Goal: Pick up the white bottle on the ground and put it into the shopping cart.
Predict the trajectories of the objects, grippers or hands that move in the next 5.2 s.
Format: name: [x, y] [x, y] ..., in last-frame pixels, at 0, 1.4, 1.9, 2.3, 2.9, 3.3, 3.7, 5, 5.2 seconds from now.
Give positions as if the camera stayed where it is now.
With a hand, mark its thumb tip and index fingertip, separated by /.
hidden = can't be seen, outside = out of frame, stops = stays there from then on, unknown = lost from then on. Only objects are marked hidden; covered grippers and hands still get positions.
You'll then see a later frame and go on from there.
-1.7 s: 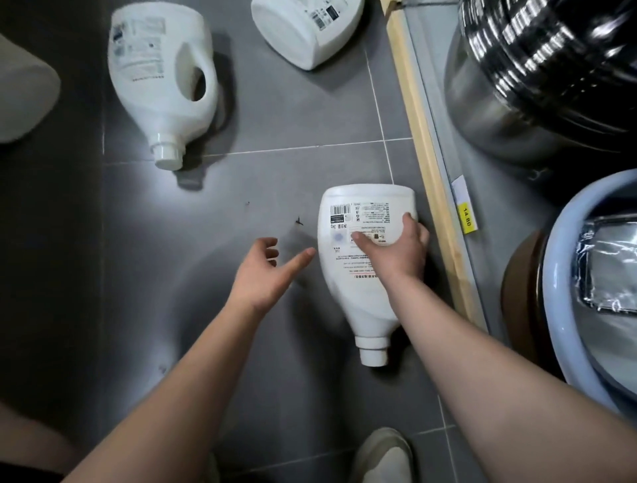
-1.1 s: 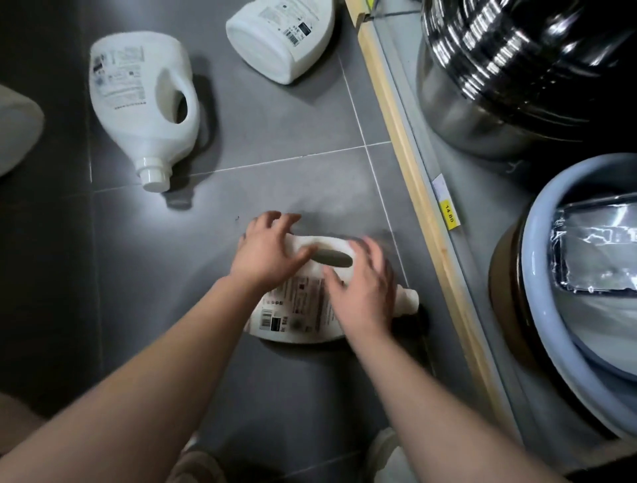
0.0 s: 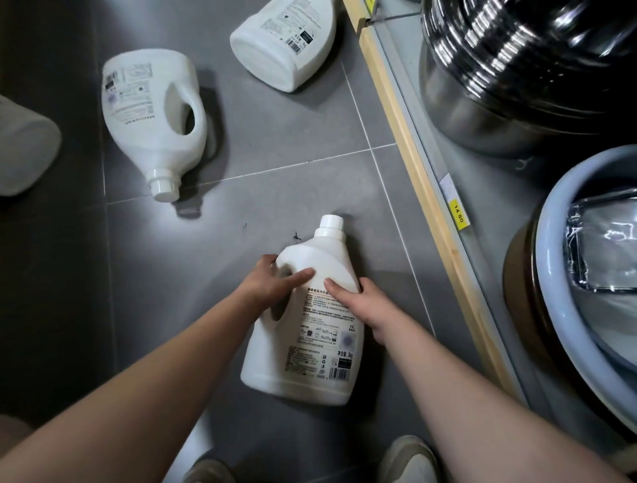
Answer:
white detergent bottle: [307, 321] [275, 272] [273, 274] [252, 226] hidden hidden hidden hidden hidden
left hand: [312, 270]/[282, 257] [264, 317]/[254, 238] [272, 327]/[250, 242] [244, 314]/[200, 173] unknown
right hand: [321, 282]/[342, 285] [286, 320]/[304, 236] [289, 318]/[306, 242] [285, 308]/[309, 179] unknown

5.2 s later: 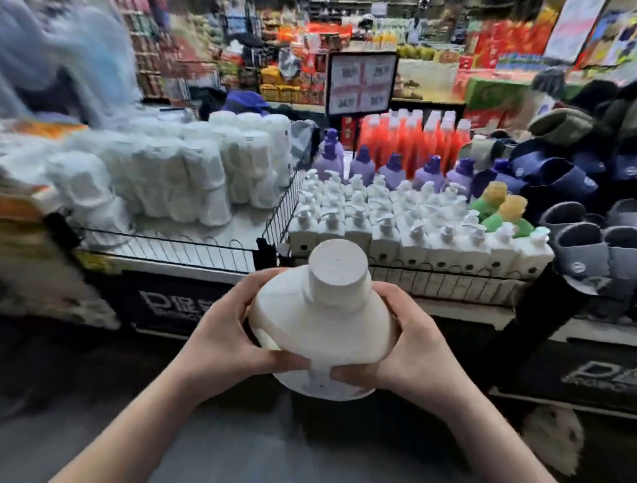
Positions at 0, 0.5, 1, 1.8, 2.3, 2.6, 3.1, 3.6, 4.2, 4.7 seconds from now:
white detergent bottle: [323, 322] [10, 311] outside outside outside outside outside outside outside outside
left hand: [309, 367]/[298, 274] outside outside outside outside outside outside outside outside outside
right hand: [335, 381]/[355, 293] [38, 360]/[59, 282] outside outside outside outside outside outside outside outside

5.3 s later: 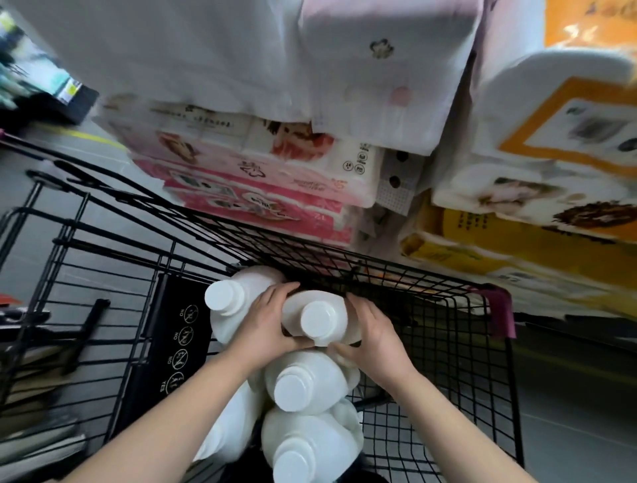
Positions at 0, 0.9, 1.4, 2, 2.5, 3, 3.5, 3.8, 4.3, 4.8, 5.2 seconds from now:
black wire shopping cart with pink corners: [274, 354] [274, 354] [274, 354] [274, 354] [249, 359] [255, 358] [289, 387] [318, 408] [378, 438] [465, 464] outside
left hand: [315, 343]/[298, 282] [320, 473]/[276, 255] outside outside outside outside outside outside outside outside outside
right hand: [329, 346]/[349, 294] [380, 426]/[418, 283] outside outside outside outside outside outside outside outside outside

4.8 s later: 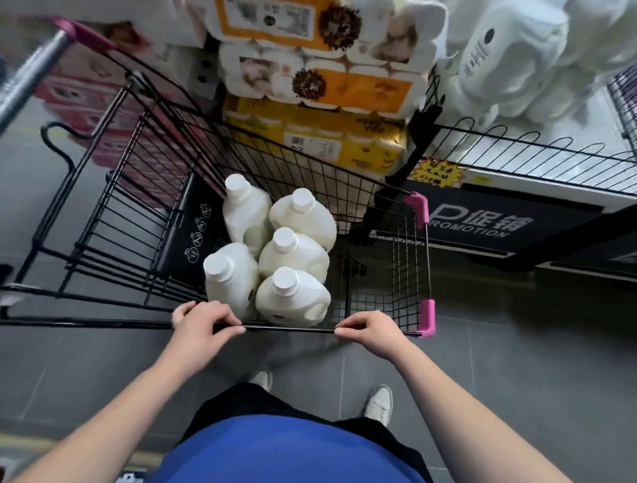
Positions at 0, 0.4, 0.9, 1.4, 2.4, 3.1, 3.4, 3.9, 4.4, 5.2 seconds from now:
black wire shopping cart with pink corners: [246, 231] [317, 238] [402, 245] [491, 255] outside outside outside outside stops
left hand: [243, 330]/[236, 332] [316, 336]/[316, 337] [410, 338]/[413, 340] [501, 347]/[506, 349] outside outside outside outside outside outside
right hand: [335, 334]/[337, 332] [407, 335]/[411, 330] [493, 344]/[490, 343] [581, 349]/[562, 344] outside outside outside outside outside outside

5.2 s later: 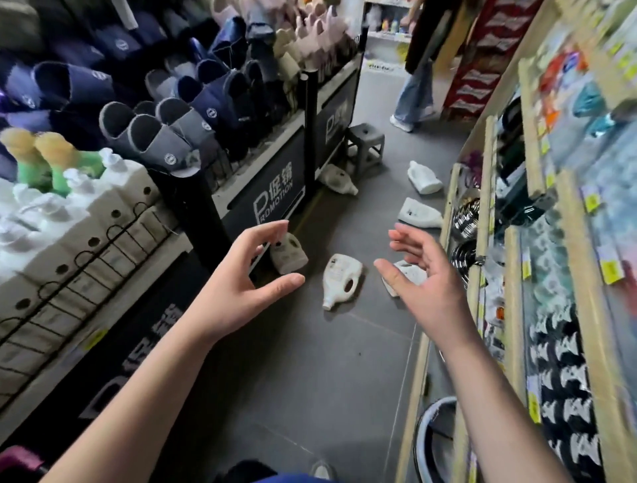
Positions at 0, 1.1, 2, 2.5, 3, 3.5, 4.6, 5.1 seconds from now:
left hand: [301, 277]/[288, 227] [347, 128]/[345, 115] [339, 249]/[327, 246] [340, 272]/[328, 269] [345, 274]/[343, 264] [340, 283]/[328, 267] [338, 273]/[327, 277] [342, 263]/[332, 259]
right hand: [377, 265]/[394, 228] [372, 147]/[382, 130] [349, 249]/[351, 241] [344, 266]/[350, 261] [356, 276]/[367, 280] [343, 273]/[343, 263] [345, 272]/[352, 273] [349, 265]/[356, 266]

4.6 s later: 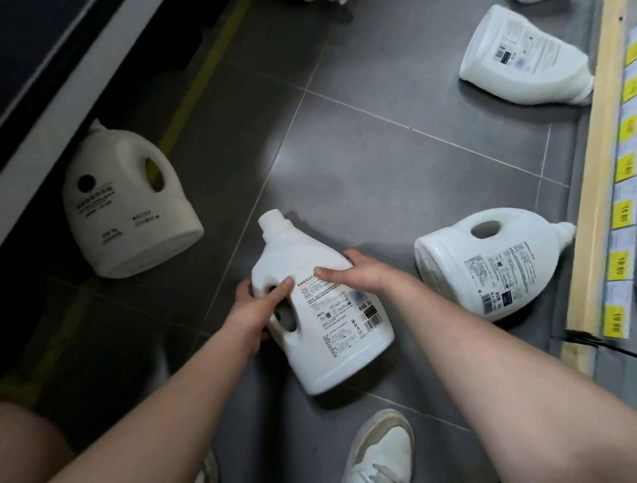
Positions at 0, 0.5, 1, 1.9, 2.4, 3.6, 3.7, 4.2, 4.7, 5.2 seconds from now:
white detergent bottle: [320, 307] [318, 278] [310, 206] [297, 237] [242, 176] hidden hidden hidden hidden hidden
left hand: [292, 276]/[264, 276] [304, 250]/[272, 227] [304, 222]/[268, 160] [292, 277]/[277, 200] [240, 308]/[198, 112] unknown
right hand: [316, 271]/[337, 258] [327, 255]/[350, 241] [327, 233]/[360, 190] [308, 287]/[333, 226] [308, 317]/[344, 161] unknown

